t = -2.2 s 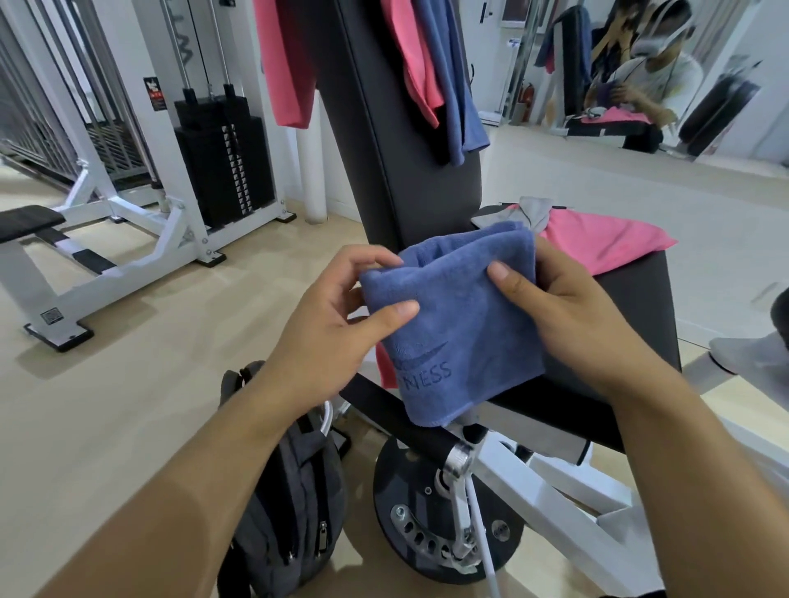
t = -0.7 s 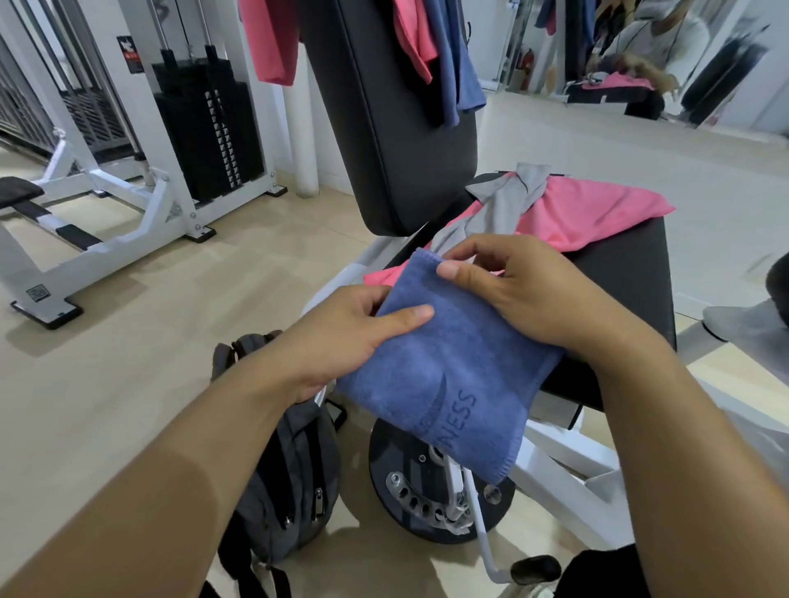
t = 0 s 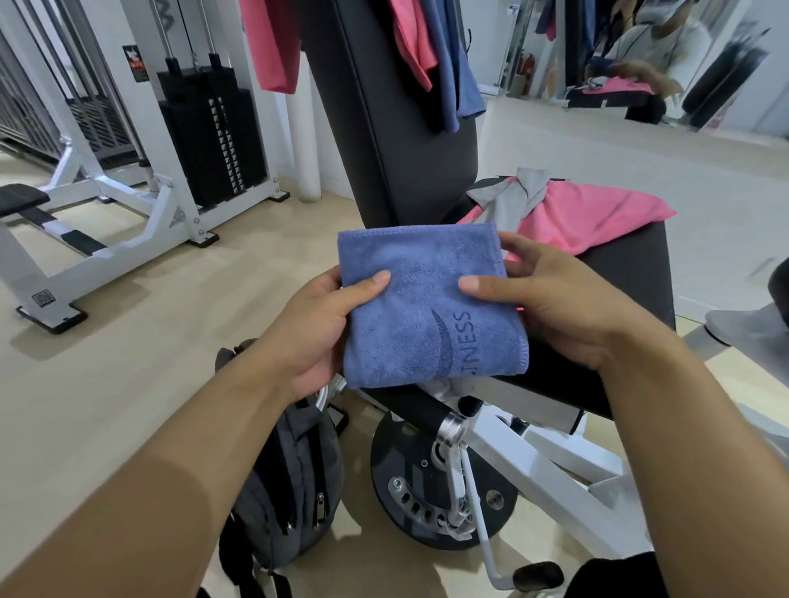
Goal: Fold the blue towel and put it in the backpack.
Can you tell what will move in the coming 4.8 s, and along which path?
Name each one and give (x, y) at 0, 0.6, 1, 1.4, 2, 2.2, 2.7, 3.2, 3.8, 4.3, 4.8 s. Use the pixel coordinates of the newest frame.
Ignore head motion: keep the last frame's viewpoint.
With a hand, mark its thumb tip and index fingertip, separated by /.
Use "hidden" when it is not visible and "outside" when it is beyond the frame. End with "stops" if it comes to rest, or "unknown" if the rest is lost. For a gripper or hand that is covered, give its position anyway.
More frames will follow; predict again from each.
blue towel with lettering: (432, 306) (429, 300) (419, 297) (427, 306) (432, 303) (430, 300) (392, 305) (350, 314) (240, 374) (250, 418) (274, 420)
dark gray backpack: (286, 469) (286, 469) (286, 469) (286, 469) (286, 469) (286, 469) (286, 469) (286, 469) (286, 469) (263, 467) (277, 462)
left hand: (389, 276)/(397, 268) (377, 308)/(385, 268) (360, 287)/(385, 269) (370, 270)/(356, 301) (429, 331)/(400, 269) (418, 331)/(398, 281) (424, 315)/(407, 256) (344, 247)/(342, 257) (191, 275)/(233, 321) (220, 401)/(193, 389) (223, 425)/(231, 431)
right hand: (467, 287)/(462, 244) (483, 303)/(459, 266) (489, 290)/(465, 274) (457, 282)/(496, 291) (468, 326)/(461, 244) (467, 324)/(458, 253) (427, 269)/(451, 195) (379, 316)/(358, 260) (245, 357)/(241, 297) (271, 412)/(267, 373) (291, 417)/(288, 403)

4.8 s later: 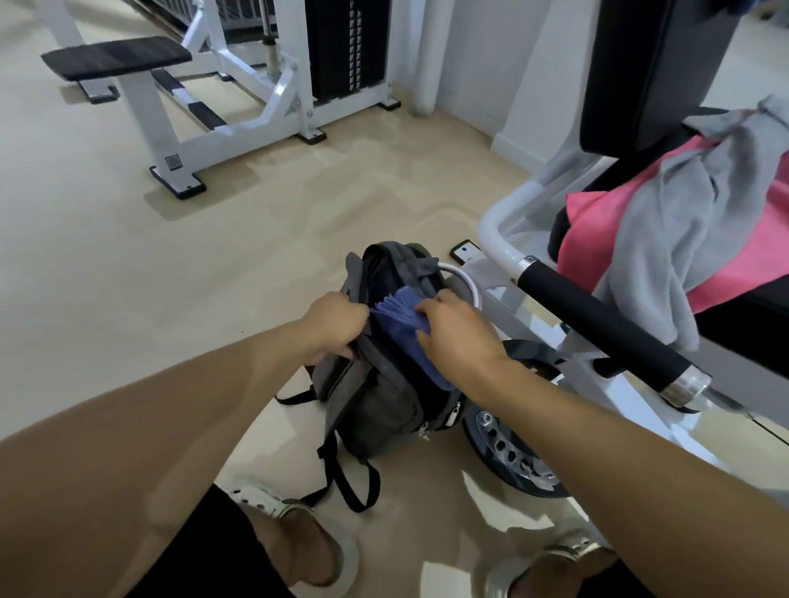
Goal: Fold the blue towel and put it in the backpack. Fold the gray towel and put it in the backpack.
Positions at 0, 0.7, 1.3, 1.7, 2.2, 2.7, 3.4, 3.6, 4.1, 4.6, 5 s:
blue towel with lettering: (407, 323) (410, 357) hidden hidden hidden hidden hidden hidden hidden hidden hidden
gray towel: (690, 216) (690, 216) (690, 216) (690, 216) (681, 188) (706, 203) (587, 258) (590, 252) (589, 207) (655, 261) (611, 290)
pink towel: (746, 253) (746, 253) (746, 253) (746, 253) (746, 253) (746, 253) (746, 253) (746, 253) outside outside outside
dark gray backpack: (385, 364) (381, 355) (380, 351) (390, 368) (460, 368) stops
left hand: (359, 314)/(362, 322) (359, 321)/(361, 335) (369, 316)/(362, 329) (407, 259)/(407, 247) (626, 233)/(635, 211) (638, 129)/(646, 179) (638, 224)/(688, 241) (634, 221)/(642, 251) (603, 162)/(600, 184) (656, 216)/(617, 248) (732, 241)/(593, 277)
right hand: (426, 325)/(421, 311) (406, 360)/(407, 347) (449, 347)/(416, 339) (461, 300)/(421, 269) (643, 240)/(676, 232) (696, 216)/(671, 230) (736, 242)/(719, 209) (717, 247)/(736, 210) (717, 243)/outside outside (729, 234)/(624, 205)

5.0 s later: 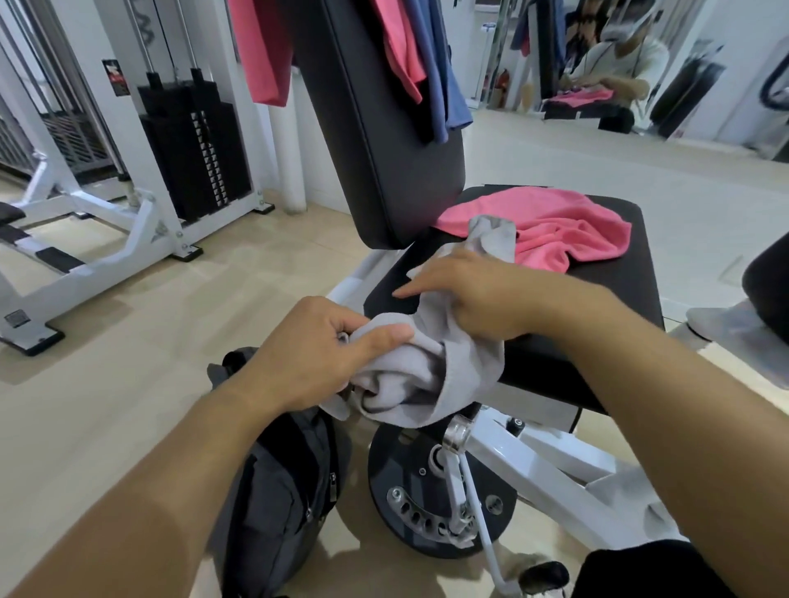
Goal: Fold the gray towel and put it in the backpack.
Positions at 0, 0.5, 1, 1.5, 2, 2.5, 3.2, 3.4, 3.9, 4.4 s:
gray towel: (432, 351) (402, 304) (373, 319) (390, 302) (369, 321) (360, 309) (381, 315) (376, 311) (419, 294) (398, 305)
left hand: (417, 329)/(361, 369) (364, 313)/(332, 290) (342, 310)/(352, 287) (326, 254)/(335, 292) (386, 290)/(380, 279) (322, 253)/(312, 251) (373, 300)/(372, 276) (321, 280)/(329, 276) (345, 293)/(343, 249) (385, 320)/(375, 249)
right hand: (462, 301)/(392, 295) (509, 264)/(496, 253) (394, 316)/(380, 270) (453, 228)/(467, 246) (379, 302)/(377, 310) (431, 307)/(424, 281) (374, 280)/(378, 267) (408, 300)/(416, 287) (438, 236)/(450, 230) (387, 278)/(396, 242)

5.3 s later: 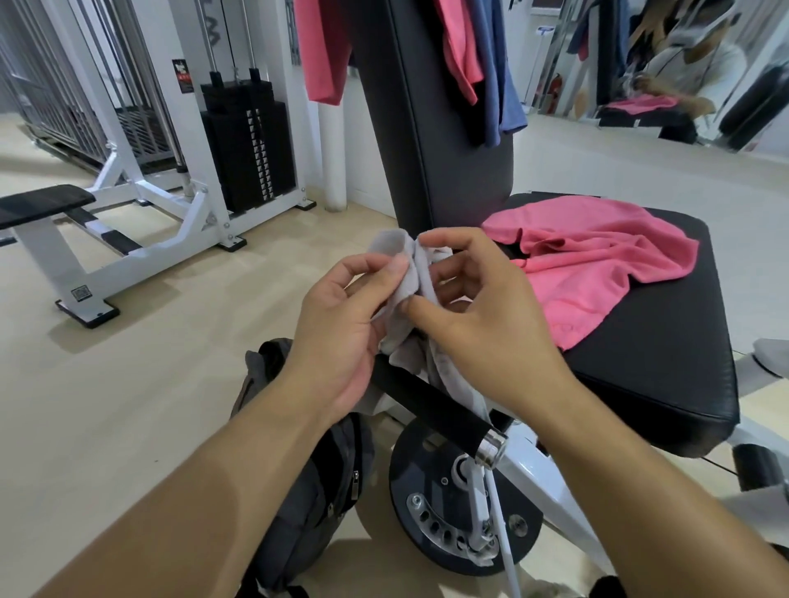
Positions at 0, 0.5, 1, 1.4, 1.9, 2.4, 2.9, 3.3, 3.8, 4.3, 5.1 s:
gray towel: (407, 321) (421, 328) (422, 328) (411, 329) (412, 335) (330, 312) (284, 454) (273, 407) (292, 401) (373, 393) (366, 447)
left hand: (402, 266)/(401, 266) (424, 298)/(431, 273) (418, 291)/(431, 282) (380, 267)/(388, 303) (397, 287)/(417, 284) (246, 189)/(285, 217) (231, 253)/(250, 285) (151, 244)/(186, 265) (154, 249)/(180, 271) (216, 284)/(239, 305) (373, 328)/(408, 332)
right hand: (408, 298)/(417, 245) (421, 284)/(417, 263) (426, 262)/(424, 256) (406, 272)/(408, 281) (401, 279)/(405, 290) (391, 350)/(411, 338) (372, 400)/(389, 396) (374, 441)/(388, 432) (430, 376)/(437, 353) (473, 289)/(477, 303) (393, 364)/(397, 351)

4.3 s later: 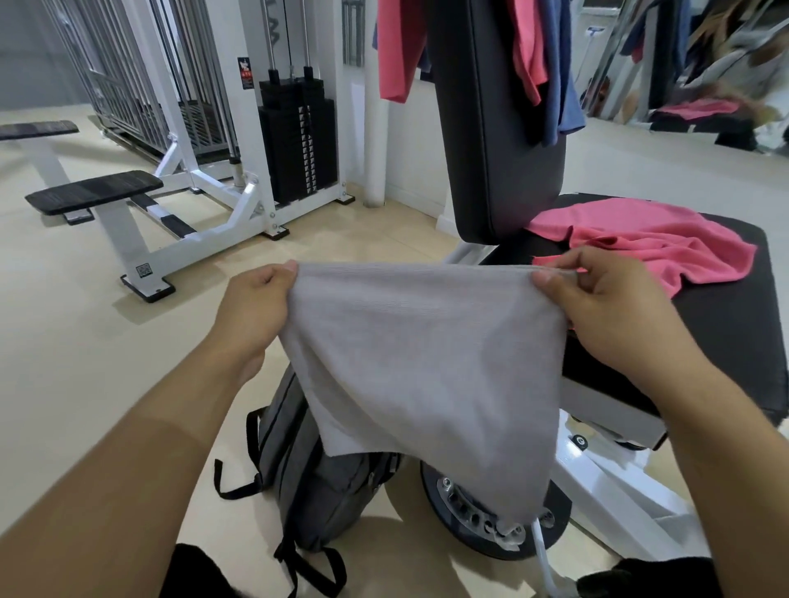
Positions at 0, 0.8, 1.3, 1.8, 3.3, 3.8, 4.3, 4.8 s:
gray towel: (432, 364) (437, 401) (449, 410) (444, 424) (441, 413) (511, 414) (482, 396) (482, 390)
left hand: (295, 260)/(314, 279) (445, 300)/(477, 305) (465, 312)/(487, 336) (465, 315)/(469, 336) (450, 301)/(453, 318) (495, 386)/(489, 385) (475, 388)/(417, 373) (444, 423)/(418, 407)
right hand: (533, 273)/(535, 287) (465, 330)/(467, 321) (464, 327)/(472, 324) (455, 359)/(469, 337) (446, 329)/(473, 344) (523, 284)/(514, 304) (526, 281)/(538, 311) (548, 267)/(547, 278)

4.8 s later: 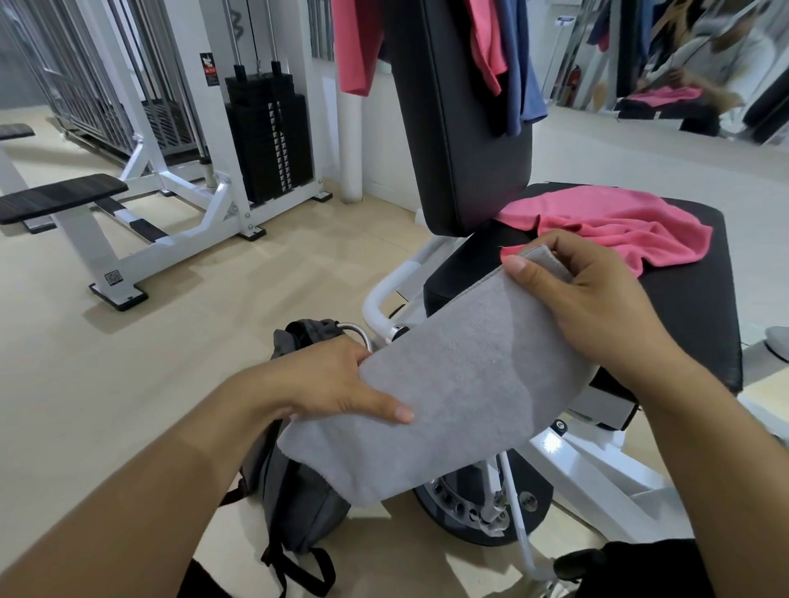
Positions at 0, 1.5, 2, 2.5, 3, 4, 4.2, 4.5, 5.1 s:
gray towel: (450, 382) (450, 363) (449, 367) (452, 364) (459, 368) (439, 343) (427, 314) (429, 338) (433, 344)
left hand: (414, 417)/(390, 402) (443, 307)/(432, 252) (421, 304)/(442, 270) (419, 298)/(441, 290) (416, 297)/(445, 277) (352, 266)/(361, 240) (263, 242)/(273, 222) (288, 281)/(305, 272) (287, 265)/(300, 258)
right hand: (509, 257)/(509, 268) (448, 289)/(450, 262) (442, 314)/(441, 287) (437, 318)/(449, 310) (445, 311)/(446, 289) (473, 293)/(473, 255) (540, 271)/(545, 229) (546, 296)/(549, 302) (544, 267)/(550, 295)

